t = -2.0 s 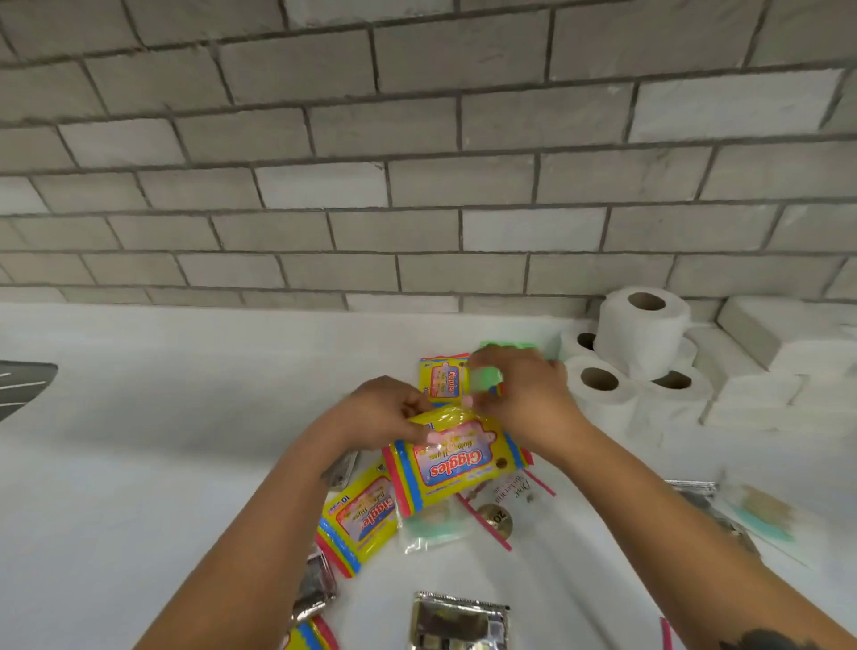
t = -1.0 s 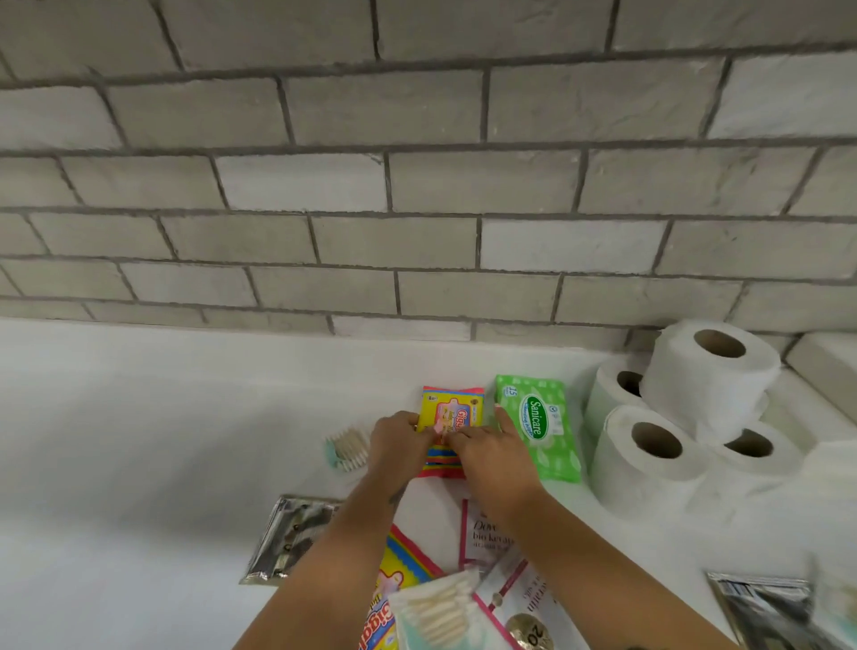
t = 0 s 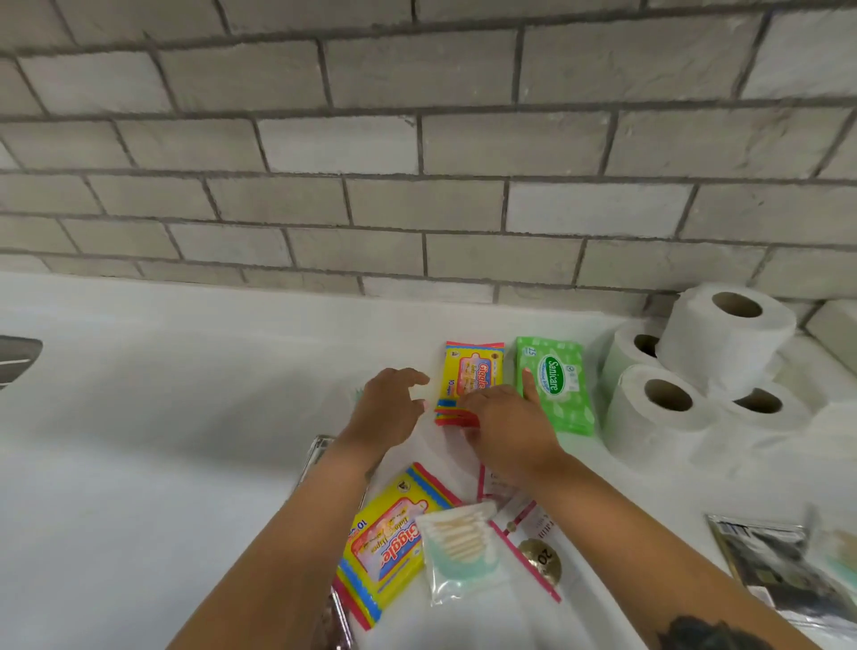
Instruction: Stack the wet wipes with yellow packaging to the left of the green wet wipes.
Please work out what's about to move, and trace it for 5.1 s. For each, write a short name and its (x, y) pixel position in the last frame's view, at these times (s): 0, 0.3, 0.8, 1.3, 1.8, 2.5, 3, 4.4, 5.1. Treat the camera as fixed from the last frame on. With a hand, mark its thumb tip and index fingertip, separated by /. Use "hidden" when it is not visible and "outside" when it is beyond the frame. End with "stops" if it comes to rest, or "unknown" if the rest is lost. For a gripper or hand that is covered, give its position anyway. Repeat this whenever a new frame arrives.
yellow wet wipes pack: (391, 540) (391, 540) (400, 536) (398, 507) (449, 392) (469, 372) (473, 370) stops
clear bag of cotton swabs: (459, 548) (459, 548) (490, 582) stops
left hand: (423, 398)/(424, 374) (402, 464)/(395, 439) (414, 520)/(389, 491) (413, 479)/(400, 449) (444, 370)/(444, 371) (441, 356)/(437, 344) (449, 353)/(439, 334) outside outside
right hand: (463, 419)/(453, 391) (444, 518)/(447, 449) (474, 559)/(468, 465) (441, 493)/(458, 426) (443, 482)/(438, 412) (468, 395)/(460, 361) (457, 395)/(465, 360) outside/(427, 596) outside/(363, 600)

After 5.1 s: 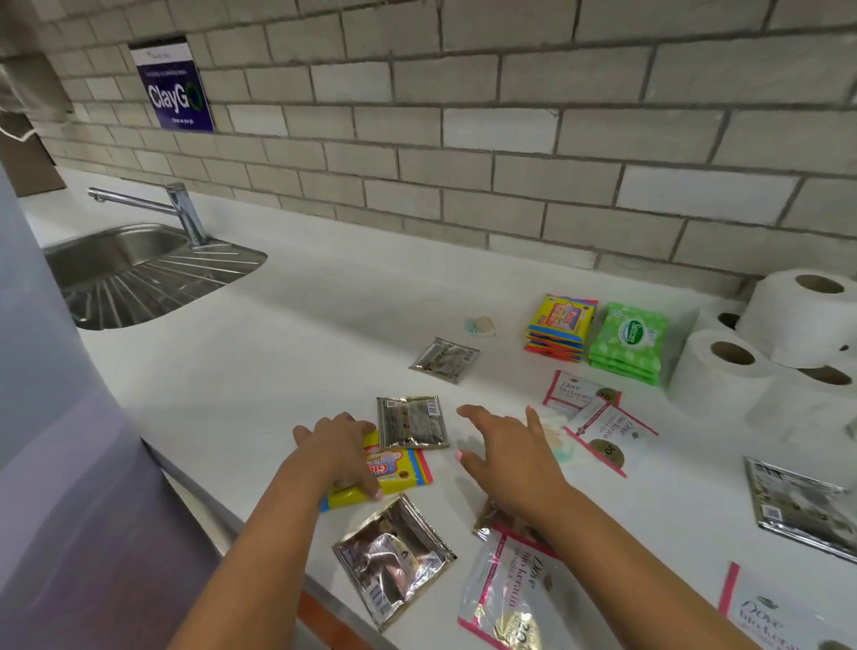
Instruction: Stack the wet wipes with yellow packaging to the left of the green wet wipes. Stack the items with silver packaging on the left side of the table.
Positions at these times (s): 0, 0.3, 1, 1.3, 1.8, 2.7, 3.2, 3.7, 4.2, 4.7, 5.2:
yellow wet wipes pack: (375, 469) (350, 464) (468, 354) (525, 332) (561, 309) stops
silver Dove sachet: (445, 359) (445, 359) (445, 359) (445, 359) (445, 359) (445, 359) (445, 359) (445, 359) (447, 360) (473, 326) (495, 358)
left hand: (384, 494)/(375, 427) (339, 482)/(349, 429) (495, 361)/(477, 349) (538, 320)/(527, 321) (543, 307)/(544, 291) (546, 310)/(546, 295) (548, 309)/(545, 292) (485, 328)/(485, 311) (450, 368)/(423, 352) (476, 351)/(477, 329) (475, 352)/(482, 335)
right hand: (459, 440)/(459, 398) (453, 448)/(453, 407) (468, 396)/(496, 354) (533, 352)/(552, 318) (549, 341)/(576, 294) (560, 323)/(578, 301) (558, 323)/(578, 302) (554, 330)/(568, 303) (514, 338)/(525, 312) (516, 321)/(508, 340) (504, 374)/(516, 355)

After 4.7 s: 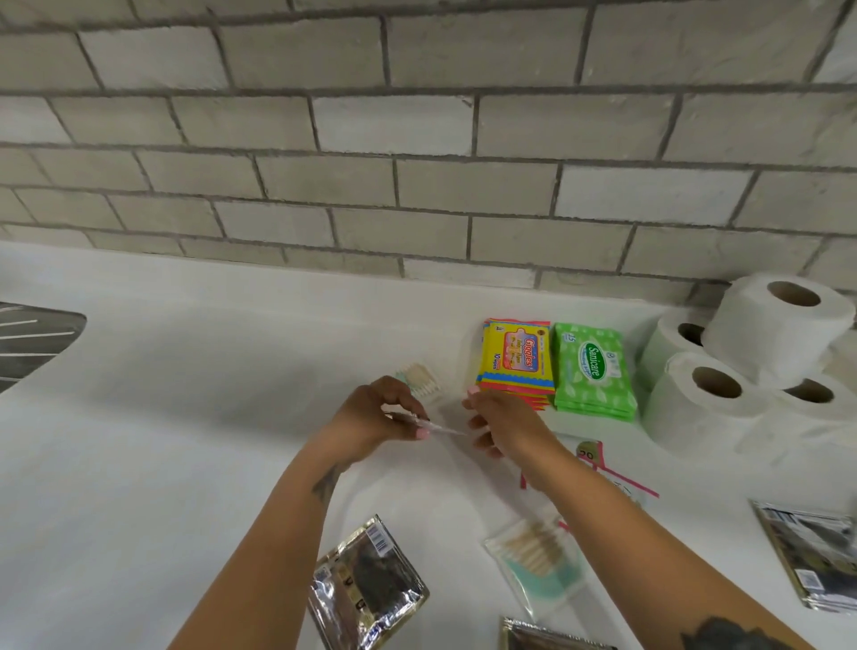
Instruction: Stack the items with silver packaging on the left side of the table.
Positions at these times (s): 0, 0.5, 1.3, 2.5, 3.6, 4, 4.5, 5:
silver Dove sachet: (420, 422) (454, 450) (461, 429) (439, 357) stops
silver Dove sachet: (552, 638) (552, 638) (552, 638) (552, 638) (552, 638) (552, 638) (552, 638) outside
small bag of cotton swabs: (416, 381) (416, 381) (427, 394) (399, 433) stops
left hand: (425, 441)/(424, 418) (423, 440)/(430, 417) (410, 395)/(435, 370) (415, 379)/(434, 362) (449, 385)/(456, 347) (445, 392)/(456, 356) (449, 478)/(460, 439) (448, 576)/(456, 528)
right hand: (469, 388)/(463, 412) (465, 459)/(472, 420) (478, 435)/(475, 413) (425, 357)/(450, 348) (449, 375)/(458, 369) (509, 412)/(516, 396) (541, 621)/(550, 590) outside/(572, 619)

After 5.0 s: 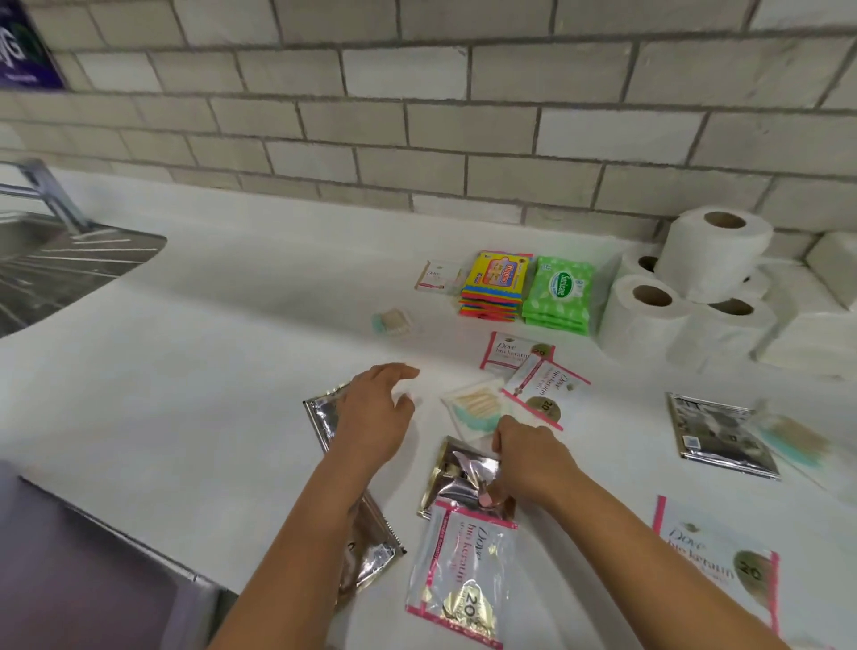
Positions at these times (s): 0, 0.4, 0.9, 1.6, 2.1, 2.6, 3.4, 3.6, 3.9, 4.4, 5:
silver Dove sachet: (467, 480) (465, 453) (420, 453) (424, 452) (424, 452) (424, 452) (387, 447) (375, 434) (393, 443) (389, 409) (388, 381)
silver Dove sachet: (328, 414) (367, 404) (362, 401) (355, 396) (353, 370) (406, 400) (432, 417) (415, 427) (407, 441) (397, 406) (391, 382)
left hand: (404, 396)/(415, 370) (361, 402)/(364, 372) (377, 430)/(356, 394) (378, 417)/(361, 400) (335, 348)/(341, 360) (396, 356)/(403, 366) (384, 435)/(391, 390) (363, 393)/(364, 379) (390, 465)/(359, 401) (384, 426)/(343, 378) (383, 394)/(373, 369)
right hand: (487, 492)/(495, 444) (480, 461)/(490, 440) (446, 466)/(417, 455) (461, 427)/(431, 385) (445, 410)/(424, 374) (412, 384)/(418, 357) (430, 395)/(427, 377) (405, 402)/(402, 382) (386, 430)/(407, 392) (382, 398)/(395, 384) (397, 381)/(405, 330)

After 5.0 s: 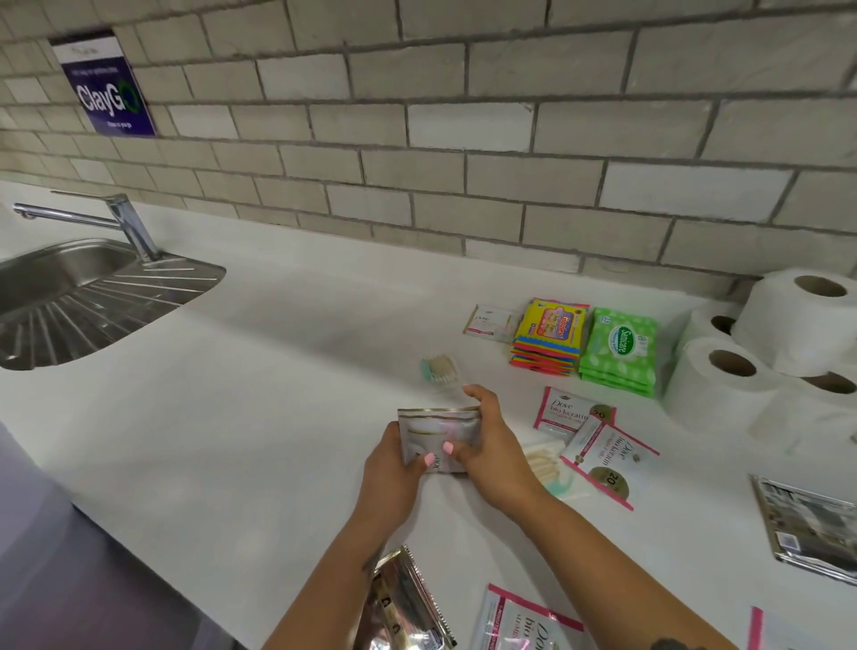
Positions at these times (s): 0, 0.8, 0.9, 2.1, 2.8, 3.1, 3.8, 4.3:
silver Dove sachet: (439, 440) (462, 356) (459, 352) (490, 313) (488, 310) (490, 315) hidden hidden
silver Dove sachet: (439, 437) (468, 352) (470, 345) (492, 314) (490, 312) (493, 320) stops
silver Dove sachet: (402, 607) (402, 607) (402, 607) (402, 607) (402, 607) (402, 607) (402, 607) outside
left hand: (432, 451)/(422, 424) (449, 342)/(466, 345) (464, 345)/(473, 341) (476, 315)/(470, 320) (475, 303)/(469, 294) (475, 323)/(473, 313) (363, 505)/(367, 480) (331, 543)/(343, 515)
right hand: (448, 440)/(459, 385) (470, 349)/(485, 333) (473, 342)/(491, 325) (498, 321)/(504, 323) (494, 313)/(495, 297) (514, 340)/(515, 312) (421, 618)/(406, 554) outside

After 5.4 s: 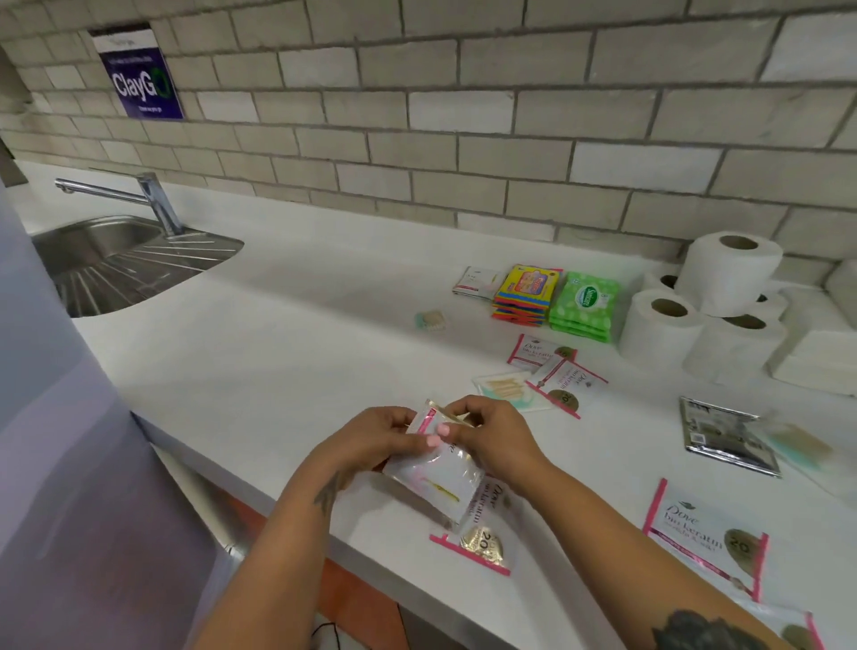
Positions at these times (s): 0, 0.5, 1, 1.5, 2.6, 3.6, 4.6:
silver Dove sachet: (437, 465) (508, 446) (541, 443) (545, 432) (598, 459) (600, 436) (520, 355)
silver Dove sachet: (728, 436) (728, 436) (704, 431) (663, 445) (646, 478) (601, 430) (517, 351)
left hand: (443, 441)/(440, 431) (515, 437)/(511, 414) (520, 428)/(524, 427) (523, 435)/(534, 418) (587, 441)/(612, 441) (605, 445)/(597, 412) (520, 363)/(527, 338)
right hand: (432, 427)/(439, 419) (573, 397)/(576, 404) (662, 448)/(694, 440) (680, 465)/(662, 422) (649, 453)/(653, 435) (617, 443)/(626, 413) (547, 388)/(541, 339)

